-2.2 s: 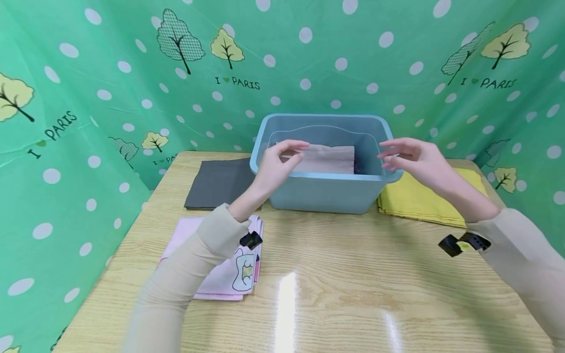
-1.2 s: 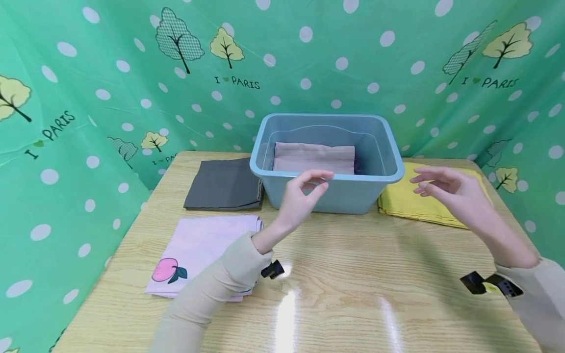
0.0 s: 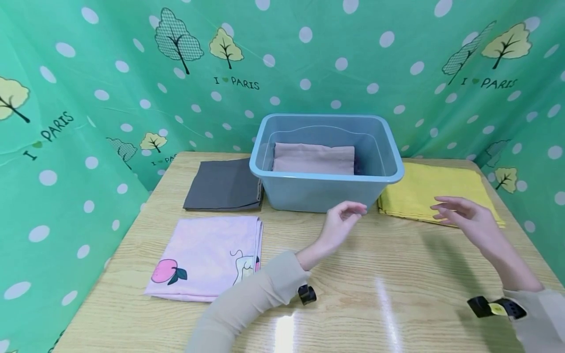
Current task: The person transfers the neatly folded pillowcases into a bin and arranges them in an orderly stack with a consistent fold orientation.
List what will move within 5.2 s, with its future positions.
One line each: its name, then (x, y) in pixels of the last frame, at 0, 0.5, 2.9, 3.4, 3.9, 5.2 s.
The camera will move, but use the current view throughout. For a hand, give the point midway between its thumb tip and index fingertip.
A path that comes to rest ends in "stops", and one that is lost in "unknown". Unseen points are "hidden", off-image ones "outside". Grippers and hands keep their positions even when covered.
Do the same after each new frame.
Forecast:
yellow folded pillowcase: (434, 191) (434, 191) (434, 191) (438, 194) (440, 197) (452, 207)
left hand: (362, 213) (372, 214) (396, 199) (392, 198) (389, 201) (404, 211)
right hand: (437, 205) (451, 208) unknown

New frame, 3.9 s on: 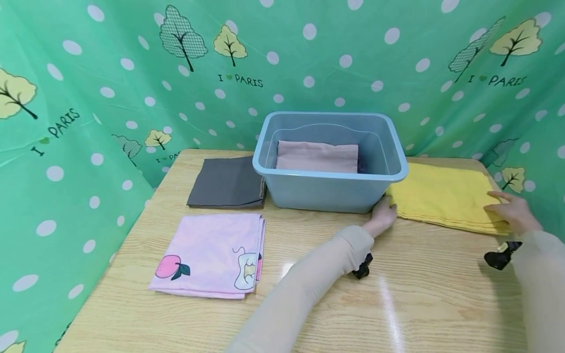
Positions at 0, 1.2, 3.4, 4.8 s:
yellow folded pillowcase: (445, 196) (457, 206) (466, 241) (421, 243)
left hand: (393, 200) (408, 210) (404, 245) (354, 248)
right hand: (489, 198) (502, 190) (522, 221) (480, 228)

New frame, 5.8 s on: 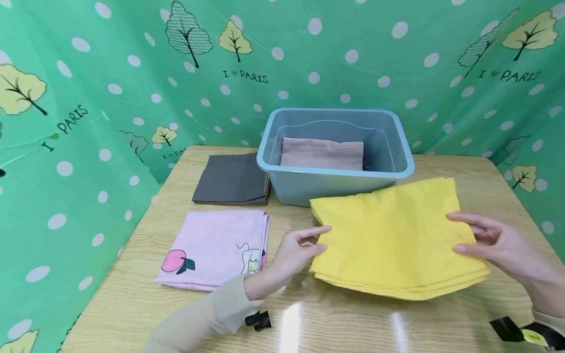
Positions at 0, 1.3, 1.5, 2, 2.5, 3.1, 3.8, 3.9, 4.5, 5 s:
yellow folded pillowcase: (396, 240) (375, 216) (370, 208) (360, 188) (352, 172) (346, 157) (340, 141) (339, 140) (336, 137) (336, 136)
left hand: (327, 240) (296, 225) (292, 215) (284, 191) (279, 171) (277, 152) (274, 135) (274, 134) (275, 129) (276, 129)
right hand: (453, 233) (442, 217) (440, 208) (430, 188) (419, 169) (407, 150) (396, 130) (395, 128) (388, 125) (384, 124)

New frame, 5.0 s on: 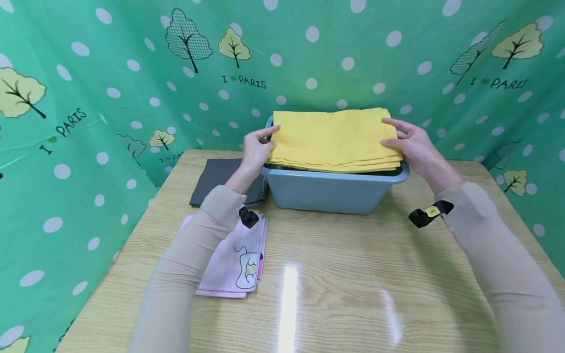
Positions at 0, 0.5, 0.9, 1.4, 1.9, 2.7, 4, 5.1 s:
yellow folded pillowcase: (333, 140) (331, 149) (327, 160) stops
left hand: (274, 133) (273, 137) (265, 144) (255, 158) (240, 175) (214, 195) (174, 222) (171, 235)
right hand: (380, 129) (378, 136) (376, 149) (363, 163) (338, 185) (301, 206) (271, 227) (261, 236)

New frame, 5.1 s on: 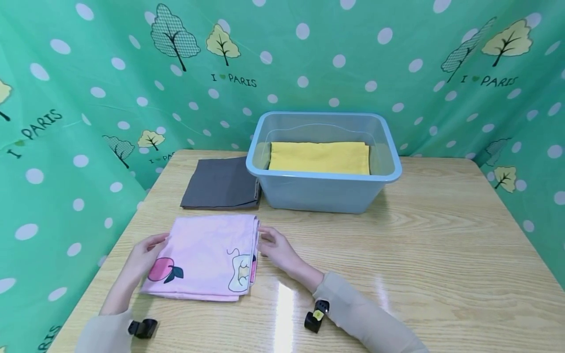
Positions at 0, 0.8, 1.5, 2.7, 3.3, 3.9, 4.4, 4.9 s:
pink pillowcase with peach print: (207, 256) (206, 257) (208, 259) (217, 256) (231, 254) (244, 255) (258, 254) (268, 253)
left hand: (160, 239) (169, 242) (169, 246) (177, 240) (187, 237) (200, 236) (212, 233) (225, 230)
right hand: (253, 238) (246, 240) (238, 245) (252, 237) (265, 235) (280, 233) (293, 232) (308, 229)

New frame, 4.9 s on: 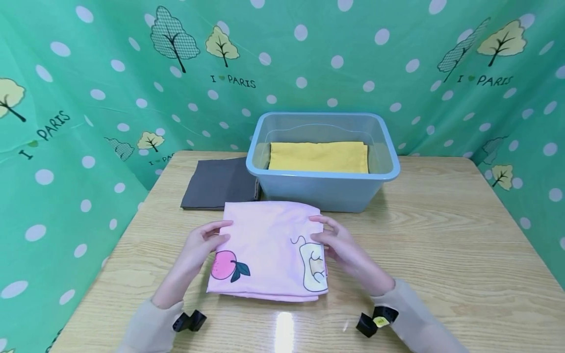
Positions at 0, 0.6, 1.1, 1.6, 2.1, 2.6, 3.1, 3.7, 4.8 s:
pink pillowcase with peach print: (269, 249) (283, 246) (293, 239) (300, 228) (306, 217) (313, 202) (316, 190) (319, 177) (323, 156)
left hand: (225, 230) (236, 228) (243, 222) (247, 212) (252, 198) (257, 185) (262, 172) (265, 158) (272, 137)
right hand: (308, 228) (323, 228) (334, 226) (344, 219) (355, 206) (360, 189) (363, 175) (366, 161) (366, 140)

